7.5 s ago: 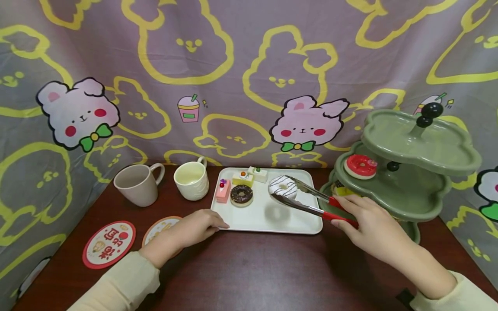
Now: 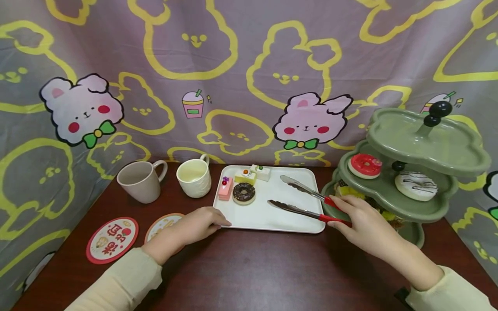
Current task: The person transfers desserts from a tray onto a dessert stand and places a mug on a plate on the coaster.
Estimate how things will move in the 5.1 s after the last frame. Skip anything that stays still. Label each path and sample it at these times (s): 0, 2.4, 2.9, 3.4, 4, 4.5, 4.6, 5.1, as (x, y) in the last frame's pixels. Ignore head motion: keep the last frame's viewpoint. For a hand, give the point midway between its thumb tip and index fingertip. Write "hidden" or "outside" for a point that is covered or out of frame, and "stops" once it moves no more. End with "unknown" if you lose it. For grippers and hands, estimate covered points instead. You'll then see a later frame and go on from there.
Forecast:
metal tongs with red handles: (311, 202) (266, 200) (268, 202) (274, 201) (288, 206) (303, 207) (308, 207) (331, 206)
chocolate donut with sprinkles: (244, 193) (244, 193) (245, 195) (249, 193) (258, 196) (270, 195) (274, 195) (294, 190)
right hand: (329, 211) (282, 207) (284, 209) (291, 208) (304, 213) (321, 215) (326, 215) (353, 217)

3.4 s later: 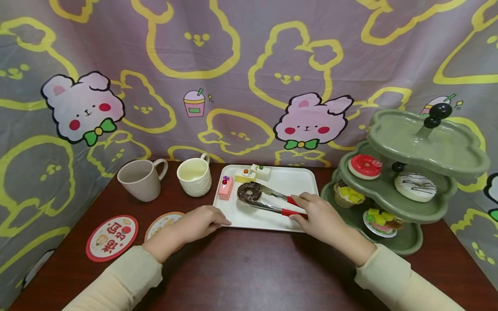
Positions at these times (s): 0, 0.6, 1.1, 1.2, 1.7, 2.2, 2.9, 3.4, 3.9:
metal tongs with red handles: (275, 200) (288, 206) (303, 206) (308, 206) (332, 206) (371, 209) (412, 219) (430, 222) (442, 218)
chocolate donut with sprinkles: (250, 193) (259, 195) (271, 194) (274, 194) (294, 190) (329, 185) (368, 190) (385, 193) (397, 189)
right hand: (291, 207) (305, 213) (321, 215) (326, 215) (353, 217) (390, 222) (435, 231) (461, 236) (470, 230)

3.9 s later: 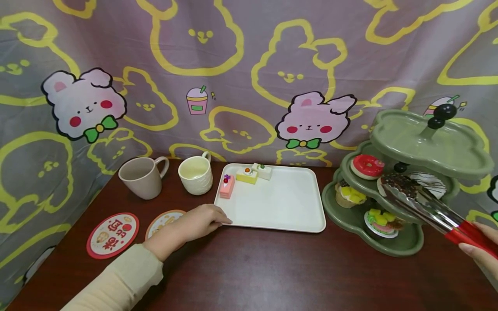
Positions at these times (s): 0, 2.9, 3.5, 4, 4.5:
metal tongs with red handles: (442, 215) (379, 200) (317, 184) (296, 179) (289, 177)
right hand: (470, 226) (400, 215) (340, 196) (312, 187) (305, 183)

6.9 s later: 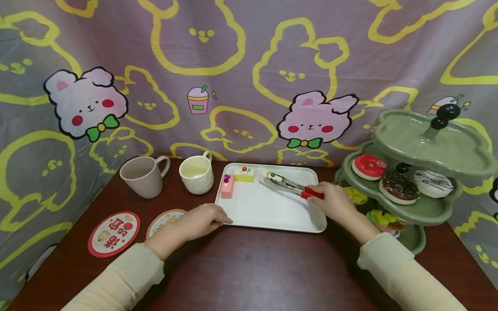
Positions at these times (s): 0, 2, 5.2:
metal tongs with red handles: (294, 187) (331, 189) hidden
white cake slice with green topping: (275, 178) (296, 176) hidden
right hand: (309, 192) (353, 196) unknown

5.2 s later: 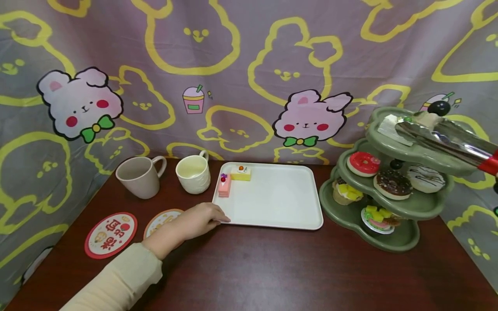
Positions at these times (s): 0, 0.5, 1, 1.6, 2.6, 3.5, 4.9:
metal tongs with red handles: hidden hidden hidden (350, 158) (282, 174) (267, 177) (266, 179)

